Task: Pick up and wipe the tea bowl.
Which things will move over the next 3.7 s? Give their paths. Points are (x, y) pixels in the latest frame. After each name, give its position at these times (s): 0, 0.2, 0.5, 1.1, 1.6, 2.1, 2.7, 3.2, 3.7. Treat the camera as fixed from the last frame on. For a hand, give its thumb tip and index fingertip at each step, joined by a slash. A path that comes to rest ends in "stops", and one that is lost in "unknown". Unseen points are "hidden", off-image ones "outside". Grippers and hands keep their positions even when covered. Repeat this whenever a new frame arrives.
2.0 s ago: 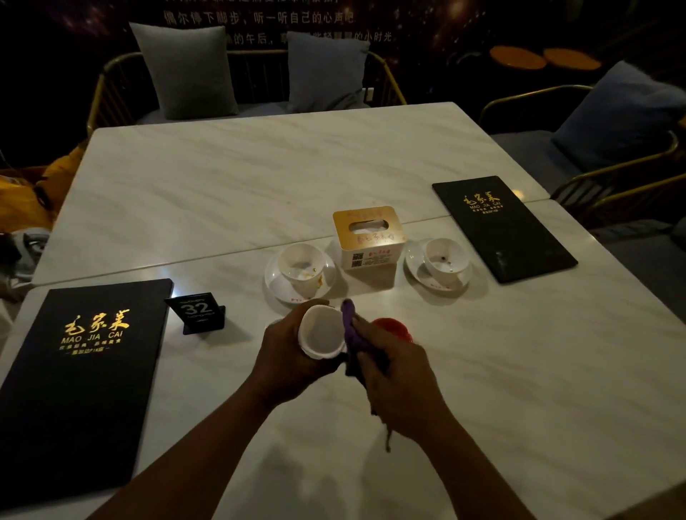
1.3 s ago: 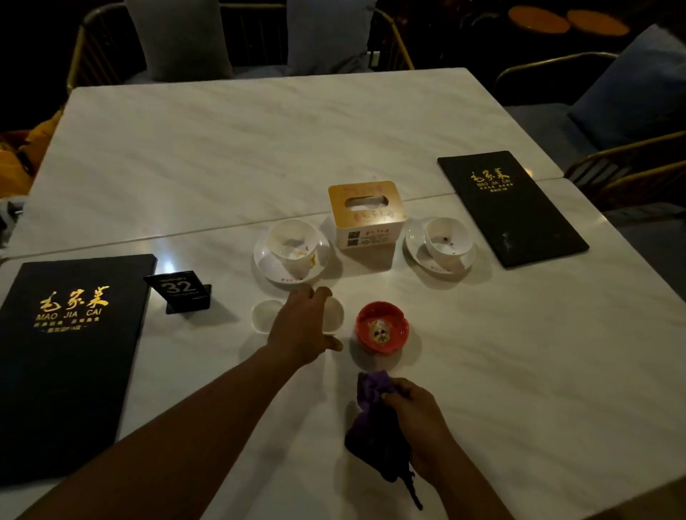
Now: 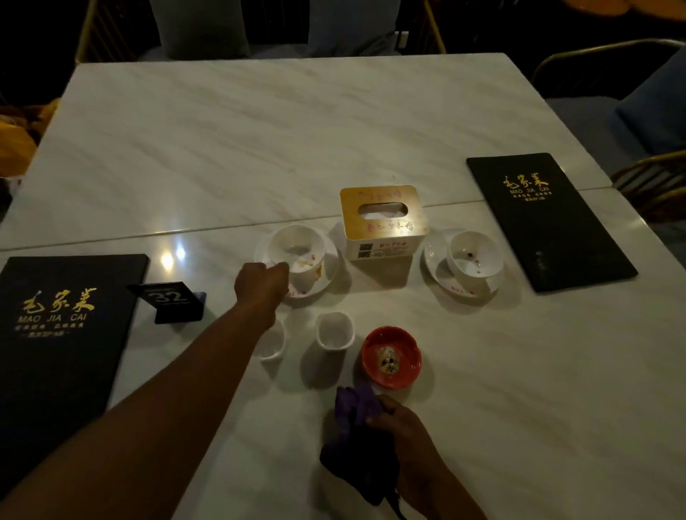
purple cloth: (361, 445) (353, 442) (354, 440) (345, 396) (270, 388) (348, 375) (259, 468) (285, 428) (358, 384)
white tea bowl: (297, 255) (296, 253) (295, 254) (279, 298) (255, 392) (215, 489) (256, 413) (250, 418) (240, 463)
left hand: (288, 264)/(274, 270) (288, 251)/(277, 268) (291, 266)/(278, 270) (266, 278)/(268, 254) (257, 348)/(289, 333) (262, 363)/(297, 358) (258, 349)/(292, 337) (271, 373)/(304, 360) (285, 352)/(312, 352)
right hand: (362, 423)/(352, 405) (350, 425)/(343, 402) (348, 414)/(342, 397) (356, 366)/(339, 349) (263, 385)/(264, 354) (281, 429)/(292, 381) (266, 405)/(248, 389) (292, 373)/(288, 359) (270, 425)/(300, 388)

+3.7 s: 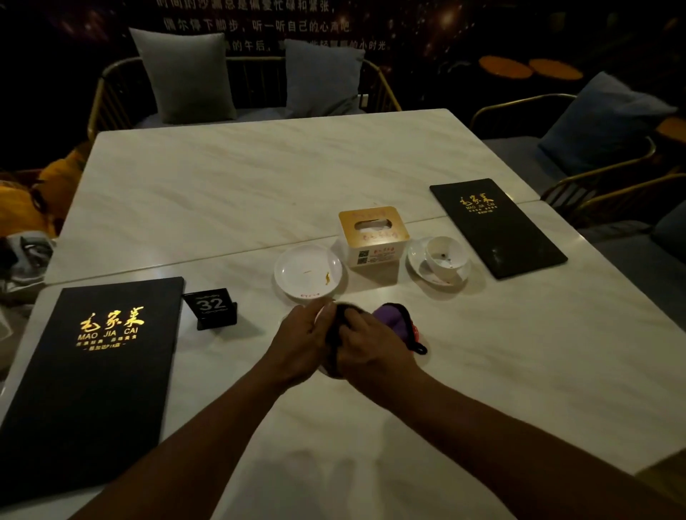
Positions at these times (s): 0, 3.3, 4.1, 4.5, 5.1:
purple cloth: (381, 325) (361, 340) (362, 322) (350, 388) (400, 411)
white tea bowl: (331, 339) hidden hidden (324, 322) (342, 393)
right hand: (326, 355)/(339, 338) (361, 305)/(340, 302) (359, 281)/(350, 283) (367, 353)/(352, 342) (406, 388)/(397, 382)

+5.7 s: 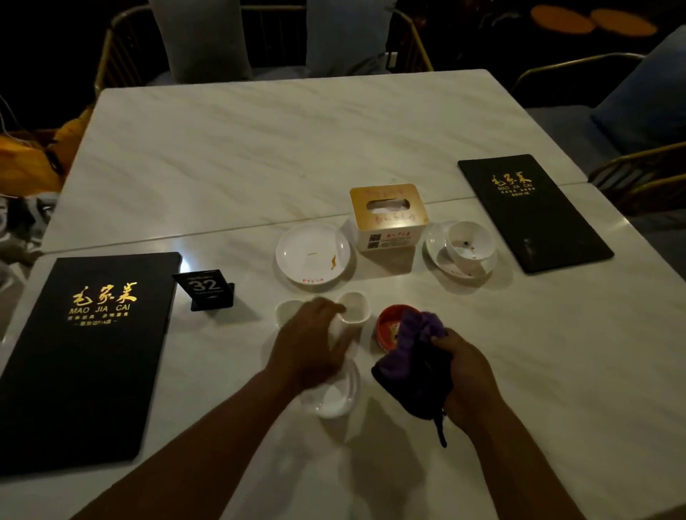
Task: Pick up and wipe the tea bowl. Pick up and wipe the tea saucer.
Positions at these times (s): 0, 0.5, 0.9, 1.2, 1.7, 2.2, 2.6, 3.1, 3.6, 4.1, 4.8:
purple cloth: (415, 367) (409, 281) (399, 278) (389, 273) (344, 219) (291, 268) (328, 260) (353, 319) (305, 287) (296, 331) (419, 396)
white saucer: (312, 253) (312, 253) (313, 250) (306, 246) (305, 244) (307, 279) (318, 289) (327, 279) (336, 295) (320, 279) (237, 366)
left hand: (357, 329)/(344, 311) (294, 272)/(285, 278) (296, 269)/(286, 271) (290, 263)/(281, 255) (283, 272)/(275, 236) (283, 306)/(281, 268) (286, 314)/(291, 260) (304, 306)/(298, 255) (304, 310)/(309, 266) (264, 271)/(277, 260) (195, 362)/(199, 350)
right hand: (426, 342)/(417, 333) (426, 259)/(418, 244) (414, 257)/(407, 244) (405, 247)/(398, 234) (353, 222)/(345, 204) (272, 306)/(261, 282) (341, 284)/(320, 254) (367, 300)/(352, 290) (303, 306)/(293, 278) (304, 346)/(268, 333) (424, 377)/(416, 360)

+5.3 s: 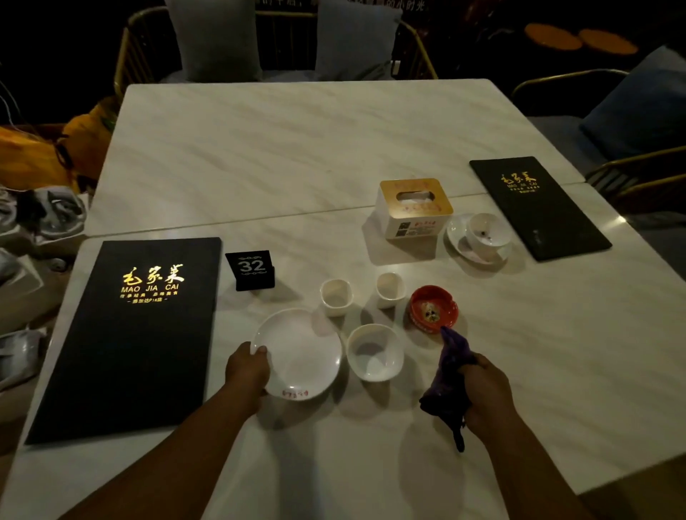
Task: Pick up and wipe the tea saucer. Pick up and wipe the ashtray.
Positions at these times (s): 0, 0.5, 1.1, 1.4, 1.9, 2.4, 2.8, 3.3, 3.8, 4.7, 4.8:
purple cloth: (448, 383) (451, 368) (468, 362) (473, 363) (509, 334) (524, 322) (522, 305) (536, 301) (511, 271) (538, 302) (537, 303)
red ashtray: (432, 309) (432, 309) (432, 309) (432, 309) (432, 309) (454, 307) (490, 285) (495, 276) (488, 279) (508, 260) (508, 259)
left hand: (262, 348)/(261, 346) (264, 343)/(259, 350) (269, 338)/(250, 329) (357, 300)/(356, 298) (445, 336)/(453, 281) (468, 333)/(455, 279) (516, 312)/(468, 254) (531, 296)/(482, 259) (466, 247)/(504, 262) (504, 231)/(512, 240) (498, 233)/(514, 240)
right hand: (455, 373)/(451, 354) (457, 356)/(454, 338) (475, 353)/(474, 334) (486, 339)/(480, 336) (523, 300)/(505, 307) (521, 308)/(513, 293) (516, 288)/(508, 275) (534, 287)/(522, 271) (523, 281)/(503, 255) (524, 263)/(505, 270) (528, 264)/(513, 273)

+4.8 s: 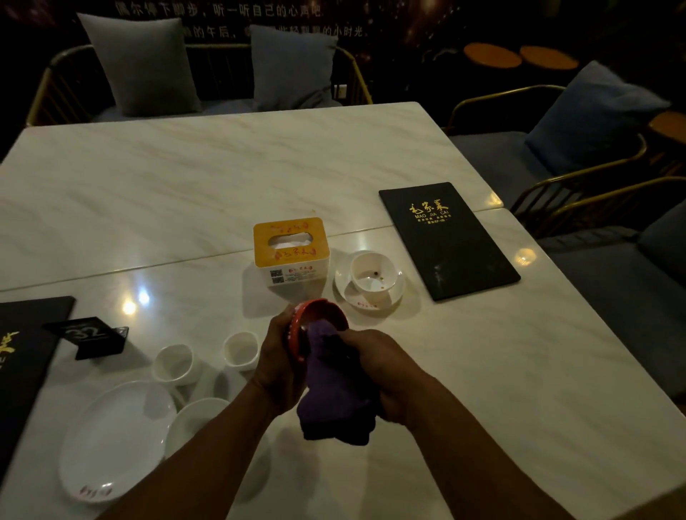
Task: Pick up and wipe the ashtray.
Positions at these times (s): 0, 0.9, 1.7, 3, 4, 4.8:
purple cloth: (337, 388) (320, 353) (319, 345) (353, 358) (363, 422) (385, 390)
red ashtray: (317, 330) (316, 353) (313, 342) (310, 353) (318, 375) (315, 372)
left hand: (298, 301)/(326, 307) (296, 314)/(331, 322) (301, 304)/(318, 296) (291, 332)/(318, 324) (297, 351)/(299, 376) (301, 339)/(292, 341)
right hand: (327, 340)/(320, 347) (341, 384)/(317, 365) (325, 347)/(315, 321) (351, 328)/(333, 327) (332, 380)/(324, 374) (352, 369)/(362, 365)

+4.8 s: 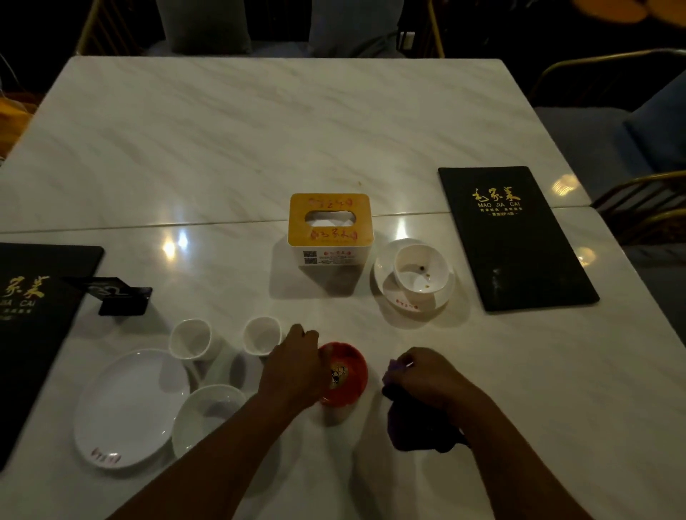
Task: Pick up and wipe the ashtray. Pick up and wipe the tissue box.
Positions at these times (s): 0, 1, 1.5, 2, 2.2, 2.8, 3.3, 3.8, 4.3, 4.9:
purple cloth: (418, 418) (360, 286) (375, 313) (470, 377) (444, 362) (409, 428) (508, 433) (441, 388) (436, 401) (568, 477)
yellow-topped tissue box: (330, 228) (329, 226) (329, 242) (365, 325) (390, 373) (433, 407) (437, 429) (447, 442) (467, 435) (449, 445)
left hand: (329, 338)/(318, 336) (288, 224)/(294, 231) (301, 255)/(279, 225) (337, 356)/(318, 289) (359, 401)/(339, 322) (405, 434)/(388, 363) (422, 455)/(399, 374) (445, 459)/(416, 372) (412, 367)/(428, 381) (420, 405)/(419, 393)
right hand: (383, 385)/(393, 381) (347, 261)/(349, 242) (366, 283)/(360, 257) (471, 353)/(471, 329) (444, 365)/(448, 341) (404, 474)/(417, 431) (511, 433)/(508, 440) (450, 421)/(445, 383) (425, 439)/(420, 411) (586, 493)/(555, 476)

